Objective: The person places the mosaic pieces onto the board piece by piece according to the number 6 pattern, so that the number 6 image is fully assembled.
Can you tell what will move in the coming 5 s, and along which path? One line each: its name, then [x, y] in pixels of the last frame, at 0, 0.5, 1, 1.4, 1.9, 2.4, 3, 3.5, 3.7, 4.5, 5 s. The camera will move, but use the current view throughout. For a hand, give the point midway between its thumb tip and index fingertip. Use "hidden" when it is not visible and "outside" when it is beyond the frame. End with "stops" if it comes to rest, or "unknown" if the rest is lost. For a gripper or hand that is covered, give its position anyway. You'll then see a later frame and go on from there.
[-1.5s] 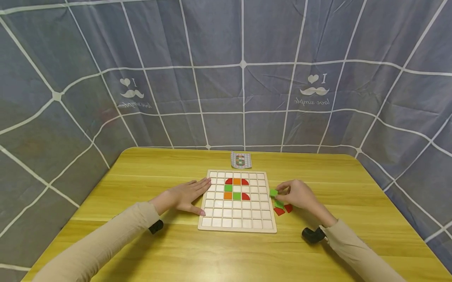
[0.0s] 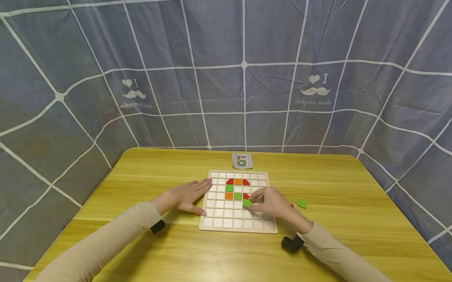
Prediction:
right hand: [246, 206] [246, 206] [246, 208] [247, 207] [247, 207] [247, 207] [249, 204] [264, 198] [271, 198] [287, 208] [287, 210]

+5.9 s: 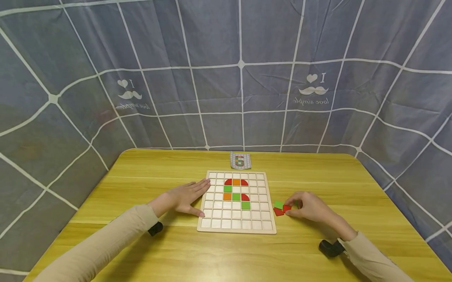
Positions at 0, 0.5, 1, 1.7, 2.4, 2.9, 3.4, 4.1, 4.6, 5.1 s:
red quarter-circle mosaic tile: [287, 208] [287, 206] [279, 207] [259, 209] [248, 212] stops
right hand: [284, 211] [284, 209] [276, 209] [255, 212] [243, 215] [242, 215] [242, 216] [242, 216] [249, 209] [267, 204]

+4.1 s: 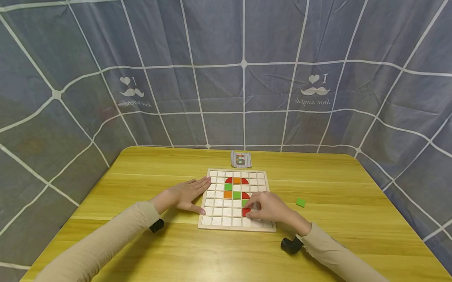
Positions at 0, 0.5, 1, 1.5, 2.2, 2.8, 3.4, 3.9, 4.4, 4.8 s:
green square mosaic tile: [300, 203] [300, 203] [300, 203] [300, 203] [300, 203] [301, 202] [301, 202] [298, 201] [289, 199] [280, 198]
right hand: [243, 214] [250, 207] [267, 203] [287, 206] [299, 202] [300, 204] [300, 205] [297, 204] [288, 201] [279, 199]

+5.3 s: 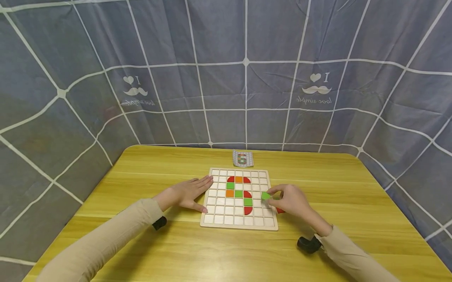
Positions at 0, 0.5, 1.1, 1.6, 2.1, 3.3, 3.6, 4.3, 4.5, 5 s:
green square mosaic tile: [266, 196] [253, 199] [243, 204] [240, 208] stops
right hand: [264, 199] [251, 201] [242, 207] [238, 211] [237, 213] [237, 212] [241, 209] [264, 201] [270, 201] [278, 208]

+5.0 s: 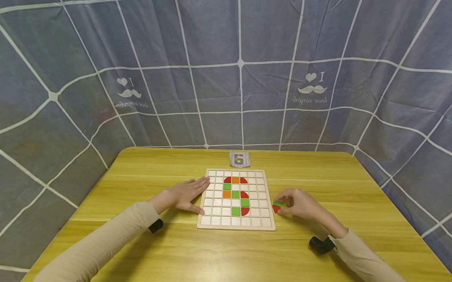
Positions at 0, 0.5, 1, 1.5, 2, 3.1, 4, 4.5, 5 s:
red quarter-circle mosaic tile: [276, 208] [276, 209] [275, 206] [277, 205] hidden [279, 211] [278, 211] [274, 206] [262, 201]
right hand: [275, 208] [273, 211] [271, 208] [273, 207] [277, 209] [280, 216] [278, 215] [274, 209] [261, 205]

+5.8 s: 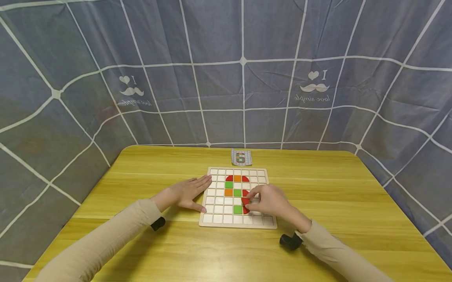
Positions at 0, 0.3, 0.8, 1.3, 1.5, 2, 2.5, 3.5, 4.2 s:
red quarter-circle mosaic tile: [245, 201] [236, 203] [229, 206] stops
right hand: [244, 205] [235, 207] [227, 210] [227, 212] [227, 212] [225, 211] [226, 210] [238, 204] [273, 196]

